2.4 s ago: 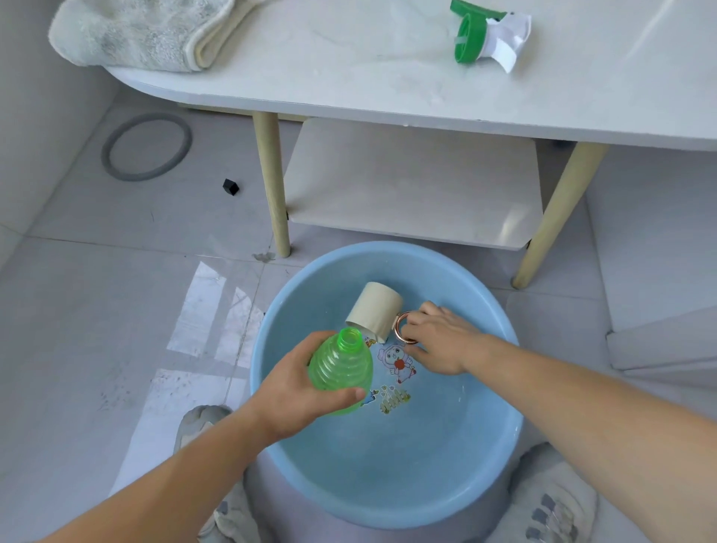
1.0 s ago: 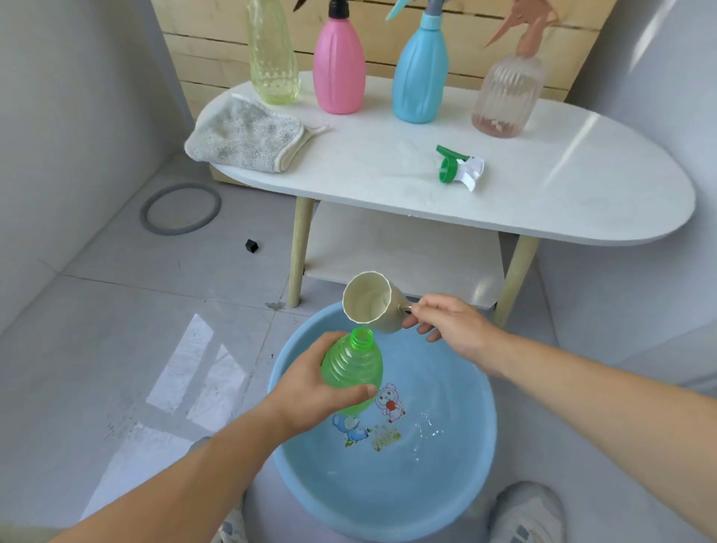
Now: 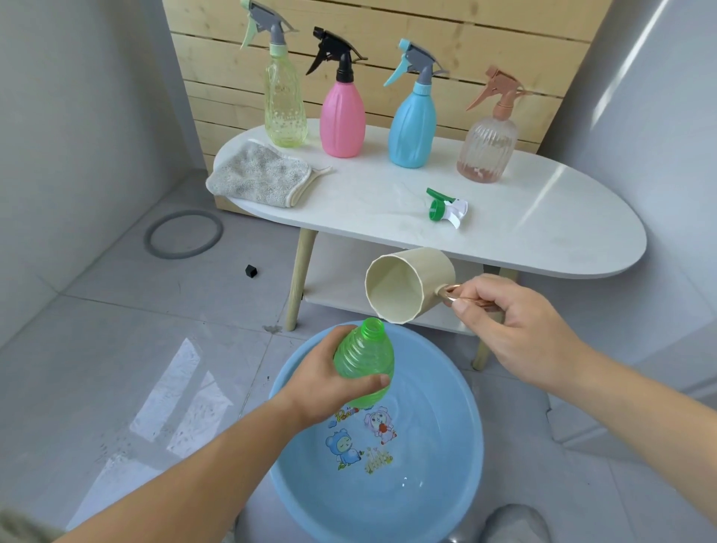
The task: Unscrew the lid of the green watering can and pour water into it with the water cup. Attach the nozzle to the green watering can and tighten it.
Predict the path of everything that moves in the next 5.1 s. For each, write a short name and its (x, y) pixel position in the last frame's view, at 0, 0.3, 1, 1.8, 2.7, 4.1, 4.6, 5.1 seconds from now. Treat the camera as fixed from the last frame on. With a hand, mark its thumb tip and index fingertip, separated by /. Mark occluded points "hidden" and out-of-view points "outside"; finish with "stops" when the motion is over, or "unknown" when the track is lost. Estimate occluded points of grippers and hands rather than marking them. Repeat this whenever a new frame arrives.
green ribbed spray bottle: (364, 360) (364, 361) (364, 361) (363, 361) (361, 363) (443, 258) (476, 249) (470, 247)
cream mug with metal ring handle: (410, 284) (407, 286) (406, 280) (403, 283) (415, 288) (574, 194) (569, 211) (567, 211)
left hand: (388, 382)/(369, 334) (388, 382)/(370, 334) (387, 381)/(369, 335) (386, 382)/(369, 335) (383, 382)/(366, 336) (464, 282)/(452, 237) (497, 272)/(487, 234) (494, 271)/(482, 230)
right hand: (455, 303)/(467, 324) (452, 307)/(457, 322) (448, 305)/(454, 319) (447, 308)/(451, 322) (449, 315)/(458, 325) (613, 190)/(597, 210) (607, 204)/(593, 220) (615, 200)/(599, 218)

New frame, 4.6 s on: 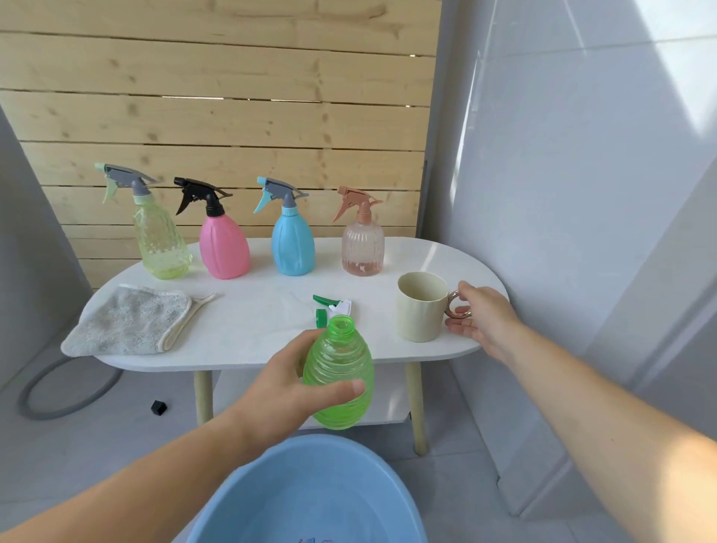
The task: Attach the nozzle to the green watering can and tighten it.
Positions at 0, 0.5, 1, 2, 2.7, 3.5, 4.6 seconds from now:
green ribbed spray bottle: (338, 371) (332, 369) (308, 365) (258, 364) (251, 346) (282, 301) (286, 300)
cream mug with metal ring handle: (422, 306) (423, 305) (399, 294) stops
white and green spray nozzle: (335, 309) (335, 309) (335, 309) (331, 263) (334, 177) (280, 222) (280, 238)
left hand: (359, 392)/(349, 350) (356, 392)/(344, 347) (328, 385)/(319, 342) (279, 378)/(271, 339) (275, 356)/(260, 326) (306, 306)/(287, 282) (296, 319)/(285, 275)
right hand: (459, 285)/(455, 299) (464, 282)/(460, 296) (352, 249)/(354, 266) (309, 268)/(319, 255) (325, 223)/(310, 198) (289, 247)/(283, 231) (283, 263)/(266, 225)

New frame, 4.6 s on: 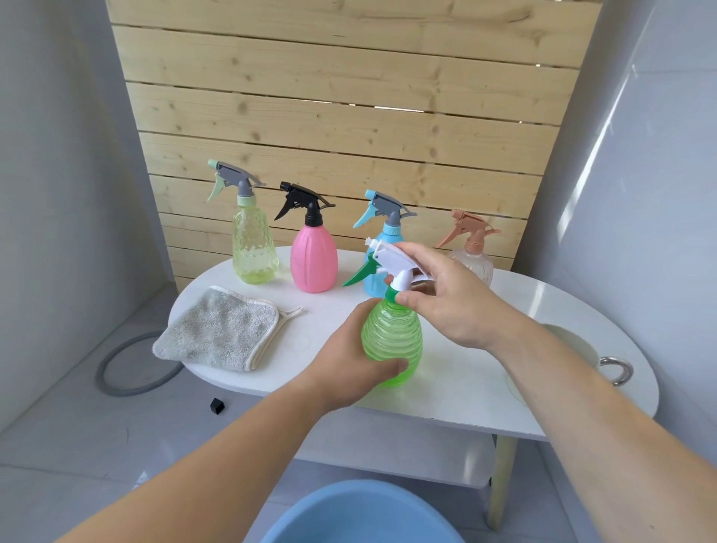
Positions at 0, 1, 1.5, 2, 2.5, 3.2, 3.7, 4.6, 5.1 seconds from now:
green ribbed spray bottle: (392, 338) (395, 339) (395, 339) (396, 339) (398, 338) (397, 339) (396, 340) (400, 339) (506, 273)
white and green spray nozzle: (393, 264) (393, 269) (391, 266) (395, 267) (397, 270) (396, 269) (396, 269) (402, 269) (520, 194)
left hand: (405, 365)/(391, 307) (409, 364)/(395, 308) (410, 363)/(397, 308) (413, 364)/(398, 309) (415, 365)/(397, 311) (417, 364)/(396, 308) (401, 372)/(389, 313) (412, 367)/(398, 317) (532, 306)/(498, 249)
right hand: (398, 296)/(384, 250) (385, 295)/(383, 251) (384, 293)/(381, 255) (388, 296)/(396, 281) (395, 294)/(391, 275) (394, 299)/(390, 275) (404, 303)/(393, 279) (400, 295)/(403, 277) (524, 213)/(519, 201)

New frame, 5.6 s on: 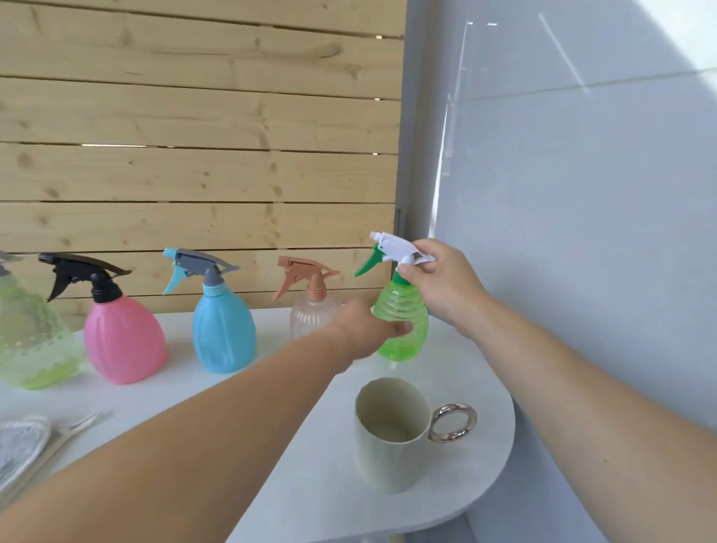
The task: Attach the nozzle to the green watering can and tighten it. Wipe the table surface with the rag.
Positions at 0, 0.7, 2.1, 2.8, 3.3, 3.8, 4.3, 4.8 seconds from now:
cream mug with metal ring handle: (392, 434) (392, 434) (392, 434) (392, 434) (392, 434) (384, 437) (374, 432) (372, 432)
grey rag: (22, 450) (22, 450) (87, 430) (209, 418) (228, 378) (249, 403) (278, 408) (277, 432)
left hand: (403, 327)/(395, 312) (422, 320)/(397, 296) outside (140, 527)/(159, 430) (191, 405)/(201, 412) (197, 472)/(214, 426) (245, 463)/(263, 430) (246, 513)/(252, 436)
right hand: (401, 266)/(398, 258) (406, 272)/(404, 258) outside (248, 368)/(233, 372) (397, 386)/(397, 367) (411, 405)/(412, 392) (391, 398)/(398, 377) (389, 398)/(395, 376)

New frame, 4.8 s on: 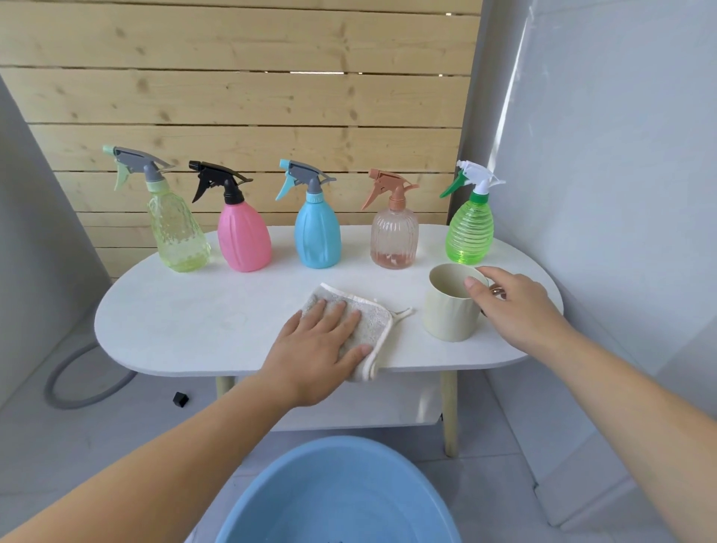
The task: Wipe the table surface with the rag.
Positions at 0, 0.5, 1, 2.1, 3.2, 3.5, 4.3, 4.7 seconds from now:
cream mug with metal ring handle: (454, 302) (452, 301) (446, 300) (519, 253) (492, 282) (467, 295) (460, 296) (450, 304)
grey rag: (350, 328) (319, 309) (350, 312) (403, 296) (388, 306) (350, 308) stops
left hand: (366, 344)/(357, 306) (354, 321)/(335, 291) (366, 337)/(368, 313) (435, 310)/(422, 288) (403, 326)/(403, 305) (369, 332)/(364, 309) (370, 335)/(367, 309) (359, 323)/(355, 297)
right hand: (469, 278)/(468, 268) (477, 274)/(487, 305) (484, 281)/(486, 312) (572, 249)/(554, 273) (548, 273)/(535, 290) (520, 289)/(509, 300) (515, 266)/(505, 286) (442, 226)/(434, 237)

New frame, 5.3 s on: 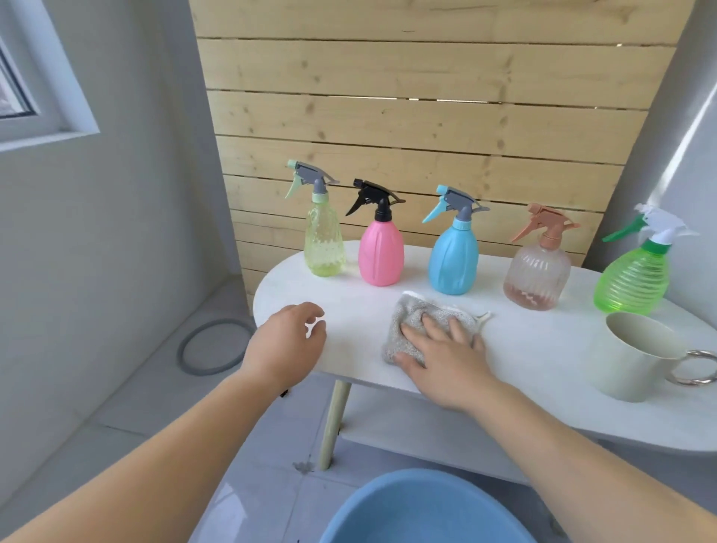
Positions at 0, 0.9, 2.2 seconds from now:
grey rag: (430, 328) (314, 311) (312, 313)
left hand: (317, 319)/(322, 311) (273, 319)/(288, 302) (273, 328)/(288, 315)
right hand: (396, 350)/(402, 320) (301, 336)/(303, 312) (306, 345)/(309, 315)

